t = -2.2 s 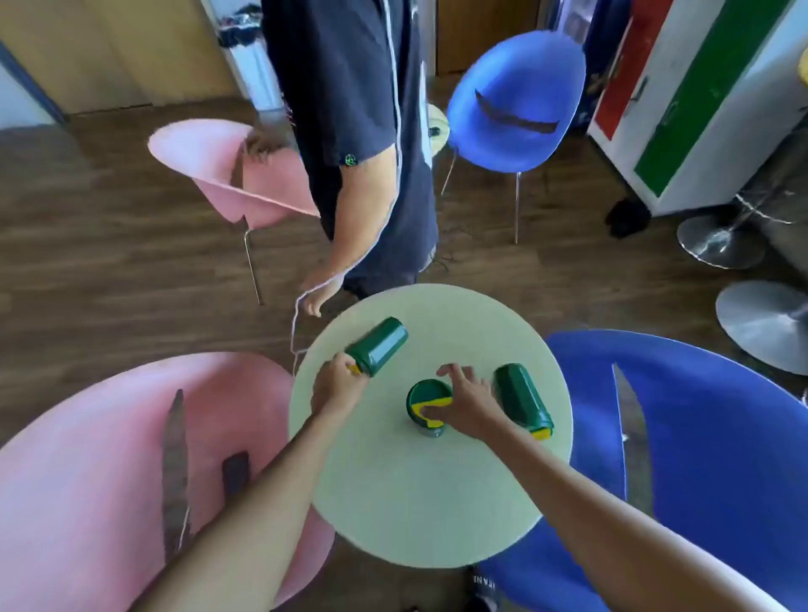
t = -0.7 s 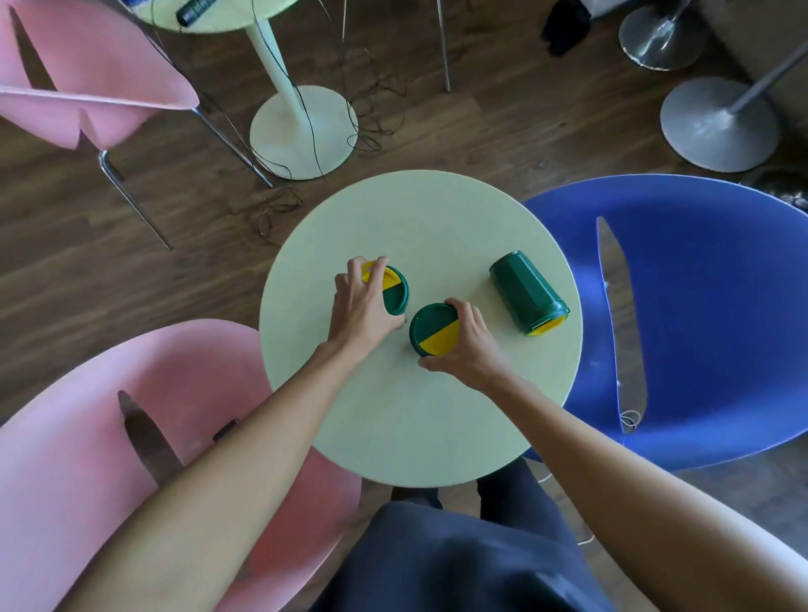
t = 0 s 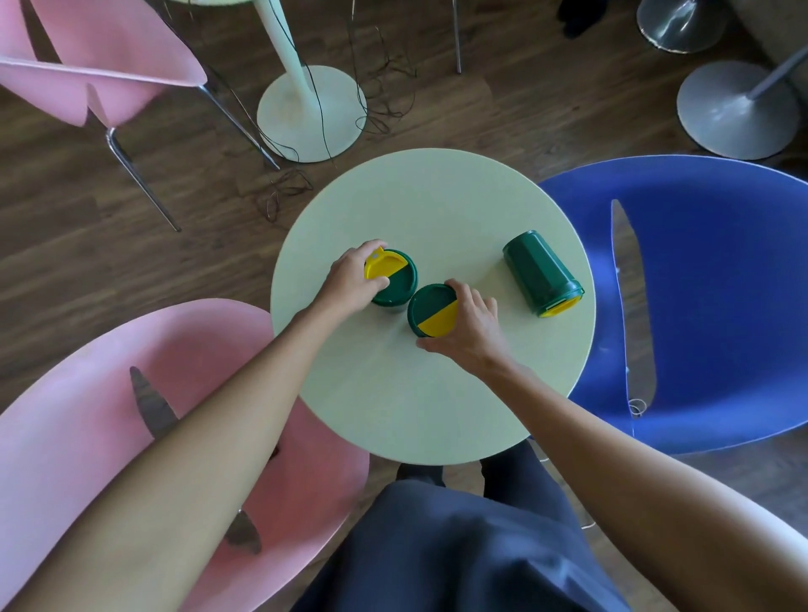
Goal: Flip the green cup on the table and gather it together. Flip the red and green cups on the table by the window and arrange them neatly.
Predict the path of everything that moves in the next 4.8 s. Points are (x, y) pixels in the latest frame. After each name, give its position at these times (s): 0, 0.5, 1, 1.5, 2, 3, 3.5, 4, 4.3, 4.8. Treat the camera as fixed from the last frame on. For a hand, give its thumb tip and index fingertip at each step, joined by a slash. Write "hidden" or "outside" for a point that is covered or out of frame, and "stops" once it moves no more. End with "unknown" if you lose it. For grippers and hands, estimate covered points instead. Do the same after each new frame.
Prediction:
green cup with yellow lid flap: (390, 278) (389, 278) (390, 278) (390, 279) (389, 279) (389, 279) (414, 282) (414, 282) hidden hidden
green cup with yellow lid flap: (543, 273) (543, 273) (535, 267) (487, 241) (446, 245) (441, 255) (447, 252) (447, 252) hidden hidden
left hand: (384, 281)/(385, 246) (386, 281)/(376, 251) (388, 282)/(379, 257) (388, 281)/(379, 257) (388, 281)/(378, 255) (389, 281)/(378, 257) (424, 232)/(429, 229) outside outside outside
right hand: (418, 341)/(448, 282) (442, 302)/(467, 281) (522, 307)/(564, 270) (478, 265)/(508, 210) (441, 269)/(436, 213) (446, 255)/(436, 220) (509, 225)/(503, 210) outside outside unknown

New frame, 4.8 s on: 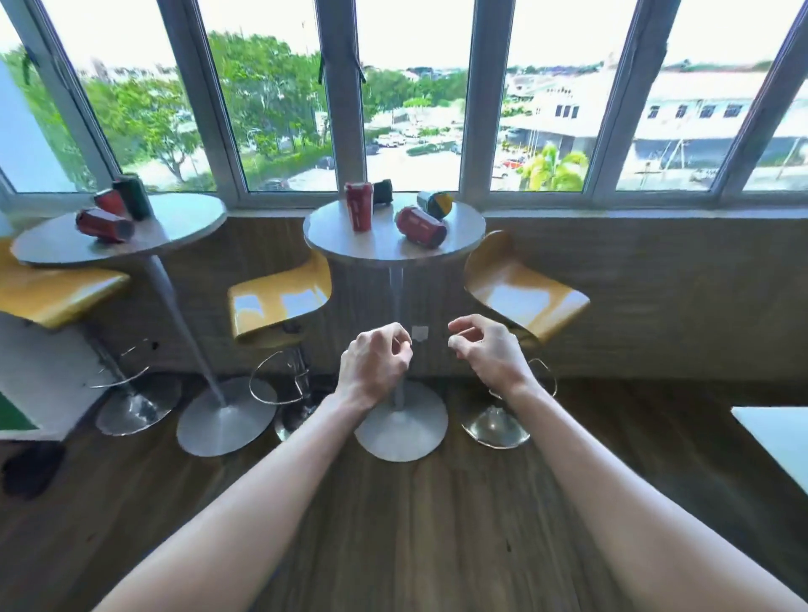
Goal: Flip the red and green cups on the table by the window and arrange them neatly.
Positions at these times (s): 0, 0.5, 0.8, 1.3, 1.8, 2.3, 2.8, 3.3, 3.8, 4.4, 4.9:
red cup with white lid flap: (420, 226) (420, 226) (420, 226) (420, 223) (403, 204) (402, 207) stops
green cup with yellow lid flap: (434, 203) (434, 203) (434, 203) (434, 203) (434, 203) (434, 203) (434, 203) (431, 203) (415, 188) (402, 194) (404, 193)
left hand: (407, 346)/(410, 349) (373, 219)/(374, 219) (367, 211)/(348, 203) (368, 218)/(360, 208) (375, 224)/(367, 208) (378, 224)/(369, 209) (369, 220)/(368, 207) (370, 188)/(375, 190) stops
right hand: (453, 341)/(447, 334) (415, 214)/(416, 209) (404, 215)/(419, 203) (400, 223)/(415, 228) (400, 217)/(409, 192) (396, 220)/(404, 200) (417, 224)/(413, 202) (434, 213)/(436, 193) (414, 182)/(417, 171) (400, 181)/(397, 176) (400, 182)/(397, 179)

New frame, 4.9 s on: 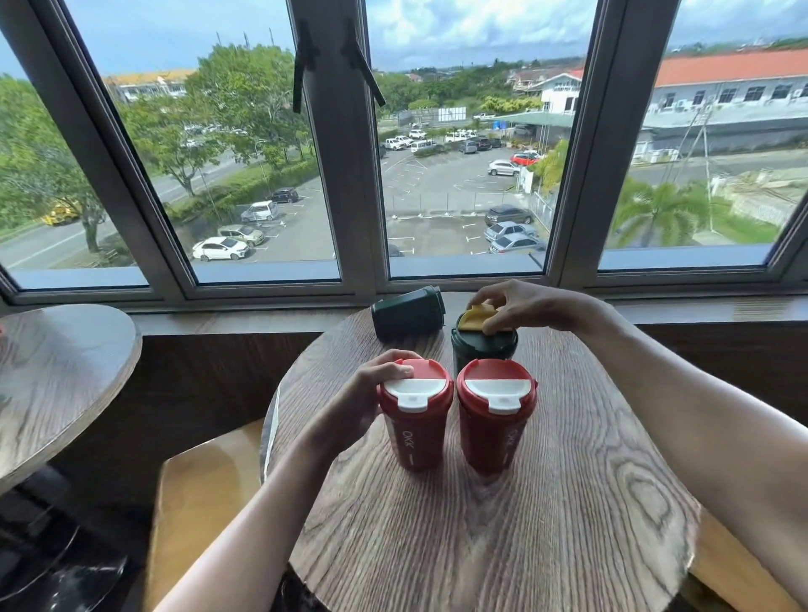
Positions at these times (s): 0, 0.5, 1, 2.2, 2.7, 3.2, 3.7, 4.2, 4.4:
green cup with yellow lid flap: (408, 314) (408, 314) (422, 309) (404, 333) (402, 338) (412, 341) stops
left hand: (414, 376)/(426, 366) (397, 309)/(396, 304) (426, 338)/(416, 296) (400, 318)/(409, 301) (402, 325)/(413, 308) (410, 333)/(422, 314) (418, 330)/(425, 309) (394, 290)/(394, 290) (362, 283)/(365, 284)
right hand: (480, 333)/(467, 314) (484, 336)/(473, 329) (482, 335)/(473, 330) (482, 331)/(475, 327) (478, 328)/(476, 335) (484, 333)/(479, 333) (486, 329)/(480, 318) (492, 282)/(491, 279) (438, 275)/(438, 269)

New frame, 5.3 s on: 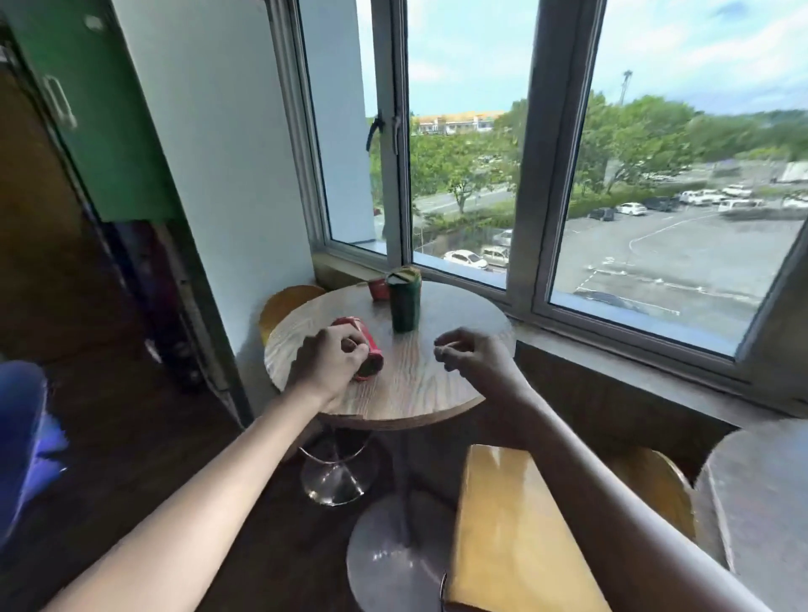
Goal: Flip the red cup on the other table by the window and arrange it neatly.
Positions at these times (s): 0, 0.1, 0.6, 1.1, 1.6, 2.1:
red cup with white lid flap: (362, 347) (362, 347) (362, 347) (352, 351) (361, 335) (369, 324)
red cup with white lid flap: (380, 289) (380, 289) (380, 289) (403, 287) (411, 293) (410, 294)
left hand: (365, 349)/(370, 352) (348, 341)/(354, 343) (341, 295)/(345, 294) (376, 279)/(379, 272) (394, 284)/(394, 275) (393, 284)/(393, 273)
right hand: (437, 354)/(436, 349) (414, 345)/(413, 341) (359, 315)/(372, 312) (326, 331)/(349, 336) (339, 324)/(363, 313) (353, 336)/(376, 305)

